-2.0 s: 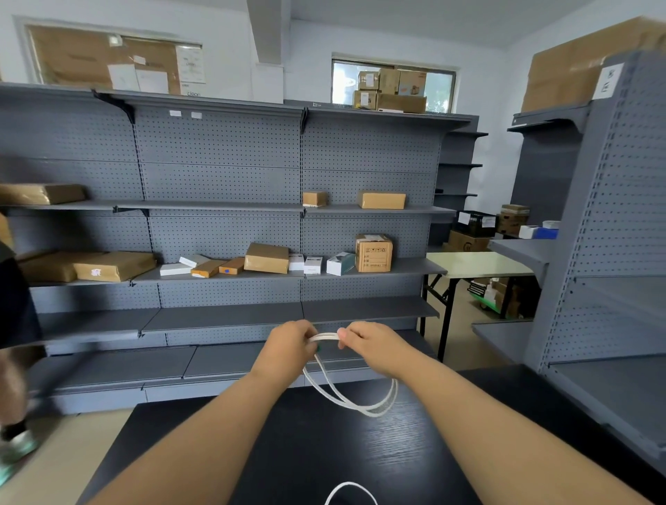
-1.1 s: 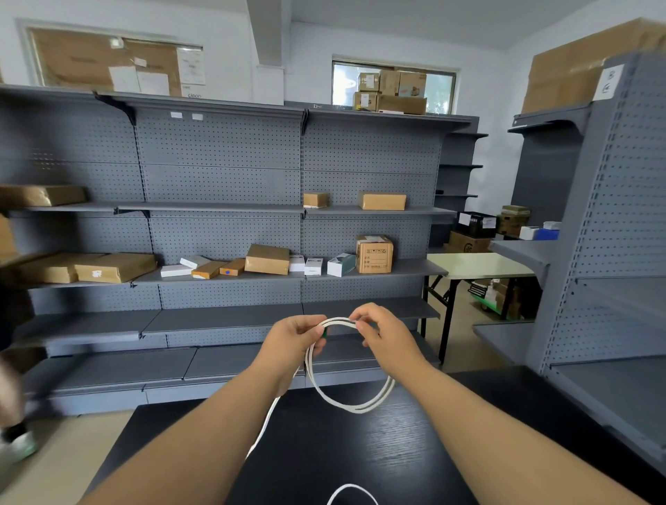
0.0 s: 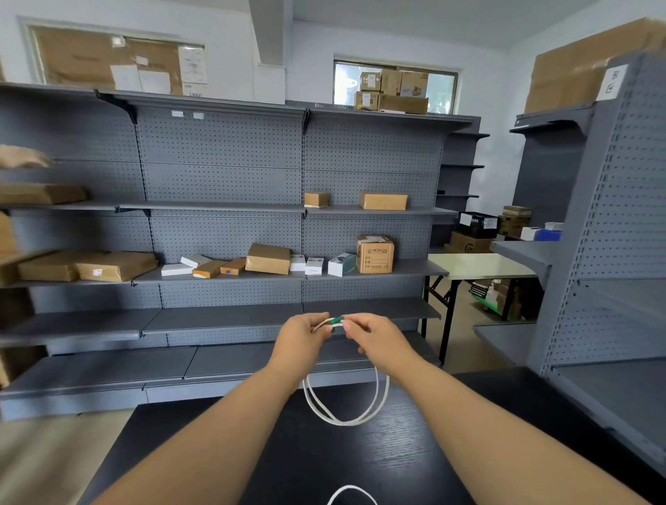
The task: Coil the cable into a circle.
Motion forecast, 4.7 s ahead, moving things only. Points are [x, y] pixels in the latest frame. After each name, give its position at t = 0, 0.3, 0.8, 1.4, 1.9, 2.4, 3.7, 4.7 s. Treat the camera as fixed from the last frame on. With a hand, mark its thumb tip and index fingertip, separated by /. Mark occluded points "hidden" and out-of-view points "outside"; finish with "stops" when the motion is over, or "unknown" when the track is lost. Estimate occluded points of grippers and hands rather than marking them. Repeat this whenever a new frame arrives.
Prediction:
white cable with green tie: [346, 375] [346, 379] [342, 371] [339, 380] [333, 366] [332, 369] [339, 364] [341, 370]
left hand: [328, 323]/[328, 312] [332, 327]/[341, 323] [322, 321]/[325, 334] [331, 319]/[333, 331] [325, 322]/[322, 328] [335, 324]/[326, 324] [322, 316]/[318, 320] [310, 328]/[311, 333]
right hand: [344, 320]/[336, 316] [346, 320]/[338, 322] [356, 313]/[351, 315] [344, 324]/[347, 326] [361, 315]/[362, 319] [355, 322]/[354, 320] [358, 320]/[356, 316] [360, 319]/[359, 316]

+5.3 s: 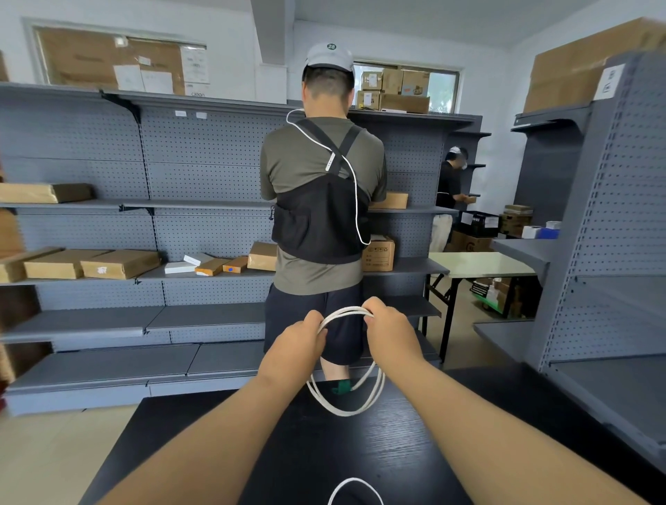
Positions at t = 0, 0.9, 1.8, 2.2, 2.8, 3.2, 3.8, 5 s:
white cable with green tie: [346, 362] [346, 355] [346, 343] [356, 336] [356, 329] [362, 331] [362, 325] [336, 322]
left hand: [322, 324]/[313, 328] [331, 323]/[329, 343] [330, 313]/[331, 342] [331, 332]/[338, 336] [326, 312]/[332, 325] [332, 339]/[340, 328] [317, 311]/[333, 317] [298, 302]/[309, 311]
right hand: [369, 312]/[365, 311] [375, 307]/[369, 310] [384, 305]/[377, 309] [399, 307]/[391, 312] [394, 309]/[386, 313] [403, 312]/[394, 313] [397, 315]/[389, 318] [369, 322]/[364, 321]

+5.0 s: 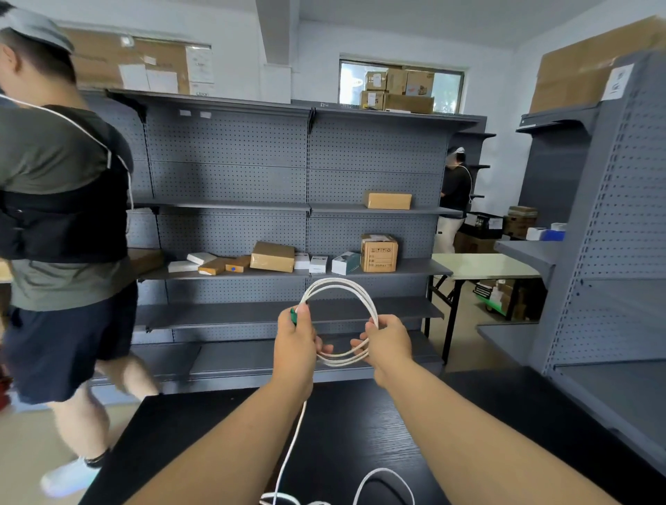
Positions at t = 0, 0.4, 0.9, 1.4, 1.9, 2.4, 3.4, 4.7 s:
white cable with green tie: [338, 324] [338, 344] [337, 358] [343, 371] [335, 360] [340, 364] [338, 364] [339, 354]
left hand: [300, 302]/[311, 312] [305, 291]/[326, 317] [313, 292]/[329, 331] [332, 297]/[337, 336] [334, 312]/[330, 329] [341, 327]/[331, 337] [325, 318]/[315, 330] [335, 313]/[331, 317]
right hand: [371, 324]/[366, 323] [361, 311]/[356, 304] [331, 315]/[329, 294] [343, 327]/[342, 323] [358, 318]/[358, 316] [363, 318]/[367, 323] [349, 320]/[354, 321] [365, 312]/[367, 320]

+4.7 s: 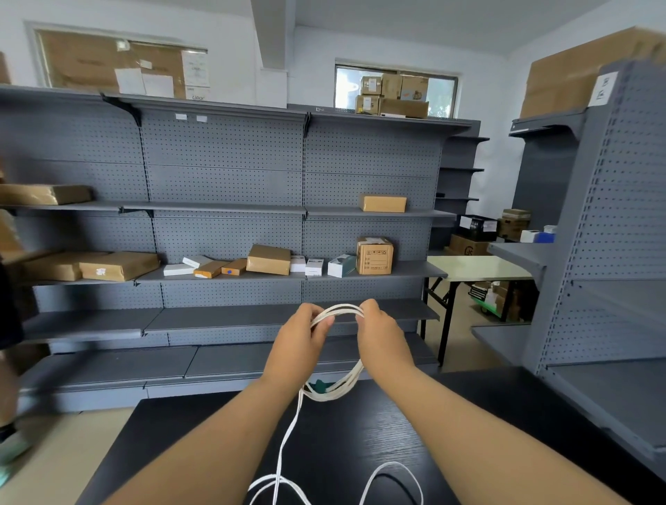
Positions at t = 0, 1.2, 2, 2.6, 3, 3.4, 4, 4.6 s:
white cable with green tie: [333, 354] [327, 358] [330, 341] [327, 358] [331, 353] [333, 351] [329, 349] [331, 359]
left hand: [329, 313]/[326, 317] [322, 313]/[317, 333] [311, 301]/[310, 328] [335, 323]/[316, 336] [325, 314]/[314, 318] [327, 319]/[316, 310] [329, 316]/[313, 313] [325, 315]/[309, 318]
right hand: [359, 313]/[360, 320] [351, 319]/[348, 318] [362, 312]/[361, 317] [356, 329]/[345, 308] [364, 322]/[354, 307] [369, 326]/[360, 317] [354, 321]/[350, 314] [359, 320]/[353, 310]

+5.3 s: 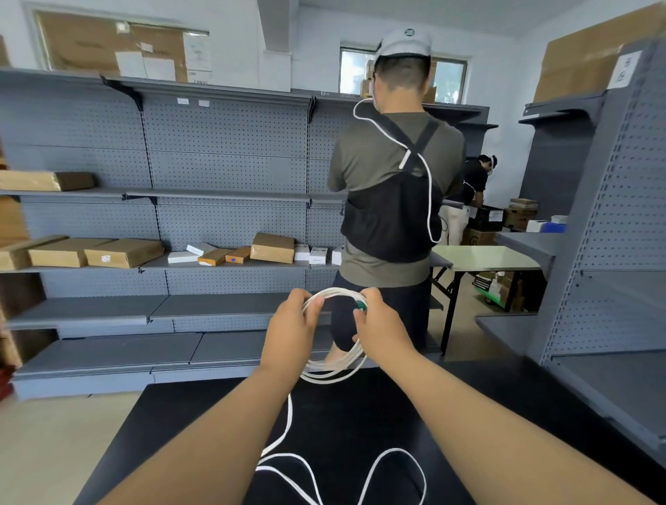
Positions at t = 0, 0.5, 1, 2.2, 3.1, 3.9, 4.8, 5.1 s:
white cable with green tie: [333, 337] [333, 344] [323, 349] [327, 337] [330, 341] [331, 341] [332, 340] [330, 346]
left hand: [319, 295]/[312, 307] [330, 301]/[321, 307] [313, 300]/[306, 310] [321, 297]/[308, 312] [323, 300]/[311, 301] [320, 302]/[311, 313] [300, 282]/[323, 312] [309, 298]/[310, 322]
right hand: [356, 307]/[356, 300] [347, 311]/[342, 299] [339, 309]/[337, 314] [356, 294]/[346, 300] [359, 298]/[353, 301] [354, 309]/[349, 298] [355, 307]/[344, 296] [345, 311]/[341, 292]

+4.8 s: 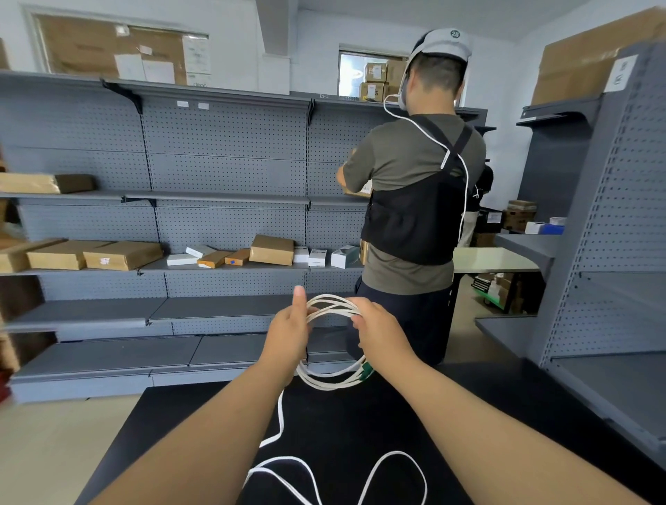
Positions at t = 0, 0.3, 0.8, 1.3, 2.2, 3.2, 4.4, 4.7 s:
white cable with green tie: [332, 343] [331, 348] [328, 348] [324, 343] [321, 346] [329, 341] [337, 318] [349, 293]
left hand: [301, 285]/[324, 315] [309, 300]/[311, 324] [314, 295]/[312, 316] [318, 294]/[314, 314] [322, 296]/[308, 317] [313, 304]/[317, 335] [324, 298]/[320, 303] [324, 273]/[324, 288]
right hand: [355, 310]/[344, 298] [345, 314]/[342, 294] [341, 312]/[336, 297] [348, 301]/[340, 307] [345, 301]/[336, 317] [352, 295]/[346, 310] [367, 272]/[364, 291] [379, 246]/[373, 266]

